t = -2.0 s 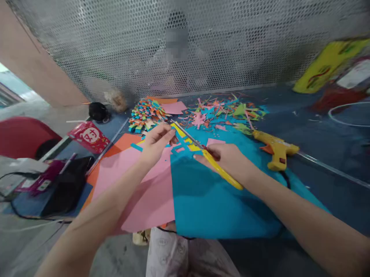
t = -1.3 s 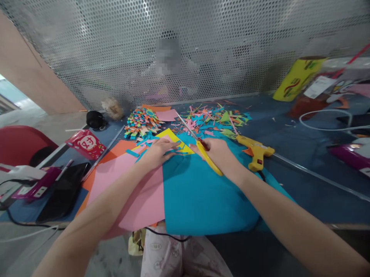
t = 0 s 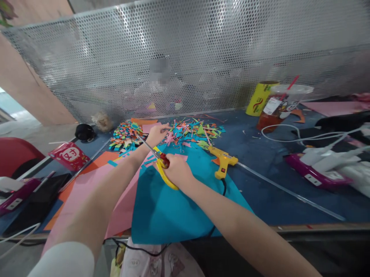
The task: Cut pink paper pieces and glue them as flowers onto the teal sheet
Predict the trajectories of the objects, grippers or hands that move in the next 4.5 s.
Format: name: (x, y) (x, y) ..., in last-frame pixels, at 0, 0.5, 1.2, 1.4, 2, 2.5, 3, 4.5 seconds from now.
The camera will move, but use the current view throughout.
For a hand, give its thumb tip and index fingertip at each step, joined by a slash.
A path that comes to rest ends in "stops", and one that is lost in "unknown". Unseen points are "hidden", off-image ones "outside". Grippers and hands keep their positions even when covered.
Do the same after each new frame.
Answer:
red and yellow handled scissors: (160, 157) (164, 157) (171, 159) (171, 159) (171, 157) (177, 143) (177, 152) (164, 167)
left hand: (168, 132)/(172, 130) (155, 144)/(156, 145) (150, 179)/(156, 162) (141, 171)/(144, 154) (142, 163)/(147, 159) (160, 157)/(168, 156) (160, 153)/(164, 150) (150, 179)/(151, 173)
right hand: (158, 164)/(163, 164) (161, 160)/(170, 162) (170, 161)/(176, 161) (170, 162)/(174, 160) (171, 161)/(175, 155) (175, 149)/(179, 146) (175, 157)/(181, 152) (166, 175)/(171, 166)

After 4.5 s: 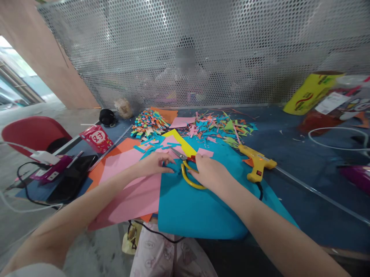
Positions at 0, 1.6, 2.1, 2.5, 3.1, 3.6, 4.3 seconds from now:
red and yellow handled scissors: (187, 161) (197, 157) stops
yellow hot glue gun: (258, 159) (256, 138) (207, 149) (205, 168) (206, 172) (204, 174) (209, 167)
left hand: (175, 172)/(174, 166) (173, 154)/(175, 150) (171, 173)/(170, 155) (169, 181)/(172, 167) (170, 179)/(173, 170) (171, 181)/(173, 170) (174, 182)/(174, 168)
right hand: (191, 170)/(196, 161) (244, 147)/(245, 147) (198, 161)/(204, 163) (197, 174)/(203, 175) (198, 178)/(202, 179) (195, 180)/(200, 183) (201, 175)/(203, 173)

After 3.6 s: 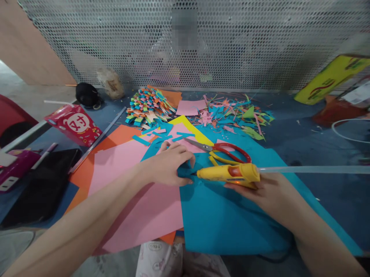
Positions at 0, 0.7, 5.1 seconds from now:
yellow hot glue gun: (231, 173) (240, 166) hidden
left hand: (190, 184)/(190, 169) (196, 186)/(190, 166) (185, 164)/(186, 162)
right hand: (225, 183)/(224, 184) (234, 177)/(231, 172) unknown

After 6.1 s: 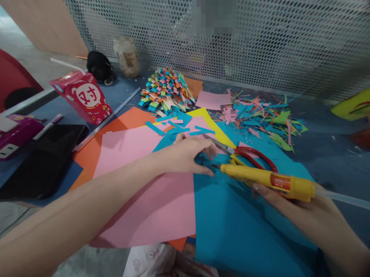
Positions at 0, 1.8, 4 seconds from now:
yellow hot glue gun: (269, 182) (279, 189) (272, 197)
right hand: (254, 182)/(249, 186) (260, 189)/(260, 196) (255, 197)/(253, 197)

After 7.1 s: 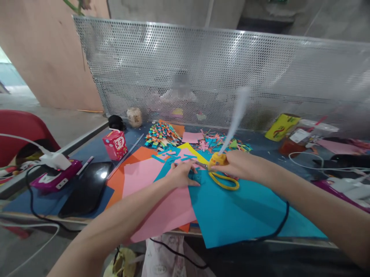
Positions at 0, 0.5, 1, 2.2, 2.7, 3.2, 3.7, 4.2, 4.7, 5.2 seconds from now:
yellow hot glue gun: (218, 161) (244, 155) hidden (261, 178) stops
small round pink paper piece: hidden hidden hidden (204, 165) (203, 171) (202, 172) (200, 174) stops
left hand: (200, 187)/(199, 163) (189, 157)/(188, 149) (175, 152)/(175, 144) (199, 167)/(204, 165) (198, 172)/(209, 164) (195, 168)/(203, 160) (197, 183)/(202, 161) (197, 182)/(200, 161) stops
right hand: (210, 167)/(231, 174) (242, 147)/(244, 162) unknown

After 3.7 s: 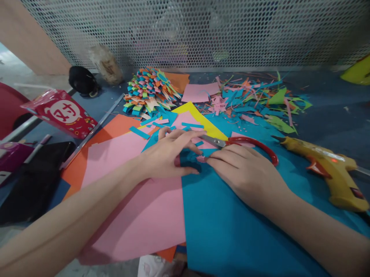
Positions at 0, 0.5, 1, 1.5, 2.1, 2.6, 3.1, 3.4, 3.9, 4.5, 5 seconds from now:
small round pink paper piece: (201, 159) (199, 160) (198, 161) (199, 162) (199, 162) (199, 162) (199, 162) (199, 164) (199, 165) (206, 183) (209, 177)
teal paper flower cutout: (200, 162) (200, 162) (200, 162) (200, 162) (200, 162) (200, 162) (200, 162) (198, 165) (199, 167) (205, 184) (207, 176)
left hand: (196, 172)/(207, 136) (196, 171)/(204, 135) (196, 171)/(204, 134) (197, 172)/(202, 131) (196, 170)/(200, 130) (196, 172)/(202, 131) (195, 169)/(202, 132) (195, 170)/(204, 134) (196, 173)/(204, 136) (201, 193)/(210, 145) (199, 183)/(213, 145)
right hand: (215, 163)/(208, 164) (211, 165)/(204, 164) (209, 167)/(203, 165) (219, 169)/(199, 150) (218, 175)/(194, 157) (223, 169)/(201, 144) (222, 170)/(200, 143) (222, 170)/(201, 140) (214, 169)/(203, 144) (215, 167)/(201, 153) (214, 174)/(201, 158)

